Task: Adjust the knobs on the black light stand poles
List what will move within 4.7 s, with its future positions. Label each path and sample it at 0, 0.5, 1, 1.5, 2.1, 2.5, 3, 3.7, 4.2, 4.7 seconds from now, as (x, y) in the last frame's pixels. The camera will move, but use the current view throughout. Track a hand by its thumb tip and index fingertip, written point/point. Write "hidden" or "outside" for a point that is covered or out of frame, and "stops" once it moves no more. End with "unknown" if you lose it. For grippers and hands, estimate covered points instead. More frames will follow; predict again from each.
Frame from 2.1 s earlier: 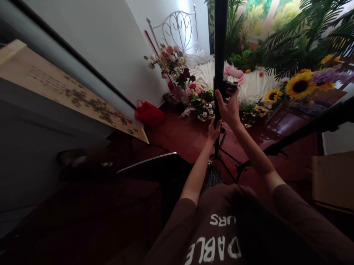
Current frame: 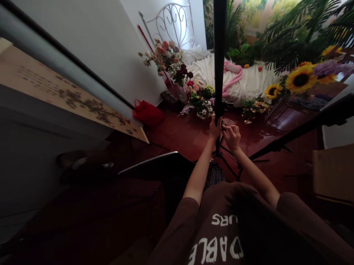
black light stand pole: (329, 116) (329, 116) (329, 116) (329, 116) (334, 114) (334, 115) (348, 117) (308, 134) (306, 136) (302, 134)
left hand: (221, 116)/(220, 114) (221, 117)/(220, 115) (219, 117)/(219, 116) (237, 140)/(236, 139) (286, 144)/(283, 139) (287, 144)/(283, 139) (287, 144)/(284, 139) (284, 144)/(280, 134) (286, 144)/(281, 138) (286, 143)/(281, 138)
right hand: (224, 129)/(222, 126) (224, 128)/(226, 128) (228, 135)/(228, 136) (276, 160)/(272, 161) (293, 149)/(286, 151) (289, 150)/(290, 152) (313, 123)/(328, 106) (284, 138)/(283, 132) (292, 157)/(295, 150) (294, 146)/(293, 142)

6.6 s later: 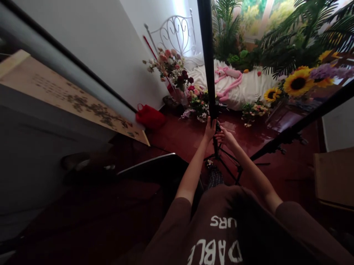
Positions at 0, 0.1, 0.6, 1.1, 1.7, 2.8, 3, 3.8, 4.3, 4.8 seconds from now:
black light stand pole: (213, 109) (212, 108) (212, 107) (212, 103) (212, 85) (212, 87) stops
right hand: (220, 126)/(217, 132) (218, 126)/(218, 132) (212, 125)/(216, 119) (202, 109)/(209, 115) (198, 91)/(207, 98) (219, 127)/(219, 130) (220, 125)/(219, 133) (218, 131)/(220, 126) (252, 148)/(251, 146) (288, 149)/(282, 153)

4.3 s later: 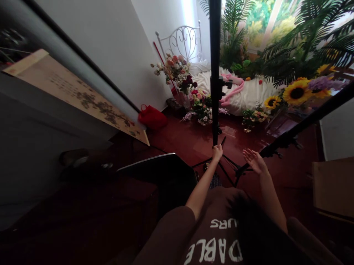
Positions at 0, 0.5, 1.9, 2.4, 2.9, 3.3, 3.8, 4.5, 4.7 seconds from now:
black light stand pole: (284, 139) (287, 138) (301, 133) (312, 123) (309, 125) (309, 127) (308, 125) (312, 121) (312, 121)
left hand: (221, 141)/(222, 146) (276, 149)/(275, 143) (276, 149)/(275, 143) (276, 149)/(275, 145) (276, 149)/(275, 145) (277, 150)/(275, 146) (277, 150)/(275, 146) (253, 156)/(252, 157) (228, 151)/(229, 153)
right hand: (252, 152)/(250, 150) (285, 153)/(280, 157) (288, 135)/(286, 138) (296, 128)/(294, 127) (296, 159)/(289, 153) (281, 161)/(284, 153) (283, 153)/(282, 146) (276, 160)/(277, 161) (264, 163)/(265, 165)

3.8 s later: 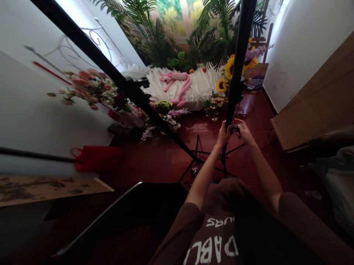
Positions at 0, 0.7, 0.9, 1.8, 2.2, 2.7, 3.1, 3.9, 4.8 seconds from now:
black light stand pole: (138, 96) (138, 96) (138, 96) (140, 98) (139, 96) (134, 96) (138, 94) (151, 115) (156, 115)
left hand: (231, 125)/(229, 122) (217, 140)/(219, 140) (195, 148)/(198, 148) (163, 126)/(168, 127) (164, 126)/(168, 126) unknown
right hand: (237, 124)/(234, 120) (236, 133)/(236, 134) (229, 141)/(230, 142) (180, 136)/(181, 141) (169, 132)/(174, 137) (161, 129)/(164, 116) (121, 102)/(127, 83) (158, 125)/(161, 115) (172, 135)/(175, 134)

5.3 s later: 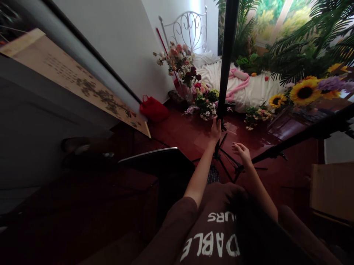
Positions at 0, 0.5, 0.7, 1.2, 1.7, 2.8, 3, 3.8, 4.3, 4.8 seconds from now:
black light stand pole: (326, 126) (326, 126) (322, 126) (320, 126) (322, 129) (300, 141) (297, 144) (295, 144) (293, 143) (292, 142)
left hand: (219, 120)/(221, 117) (247, 147)/(243, 142) (275, 154)/(274, 145) (282, 150)/(280, 146) (283, 152)/(280, 147) (281, 151)/(278, 142) (280, 150)/(278, 143) (282, 151)/(280, 146) (278, 154)/(276, 147) (216, 137)/(218, 136)
right hand: (235, 144)/(234, 144) (285, 161)/(278, 161) (291, 159)/(284, 159) (287, 160)/(287, 158) (290, 160)/(290, 155) (284, 139)/(292, 133) (280, 147)/(290, 139) (291, 155)/(291, 153) (288, 158)/(287, 156) (257, 170)/(257, 168)

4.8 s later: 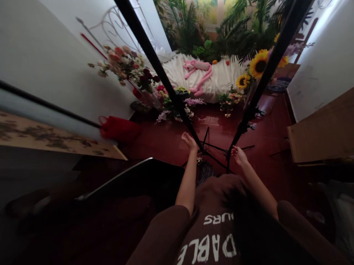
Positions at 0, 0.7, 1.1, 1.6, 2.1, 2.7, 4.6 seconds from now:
black light stand pole: (179, 105) (177, 100) (177, 100) (177, 99) (176, 91) (173, 75) (169, 79)
left hand: (185, 132)/(189, 131) (181, 110)/(184, 113) (182, 111)/(184, 112) (183, 112)/(184, 111) (182, 111)/(183, 109) (181, 111)/(184, 111) (189, 129)/(186, 126)
right hand: (235, 148)/(234, 147) (200, 126)/(197, 129) (186, 118)/(189, 122) (185, 121)/(185, 113) (168, 102)/(175, 103) (167, 87)/(168, 86) (235, 135)/(235, 138)

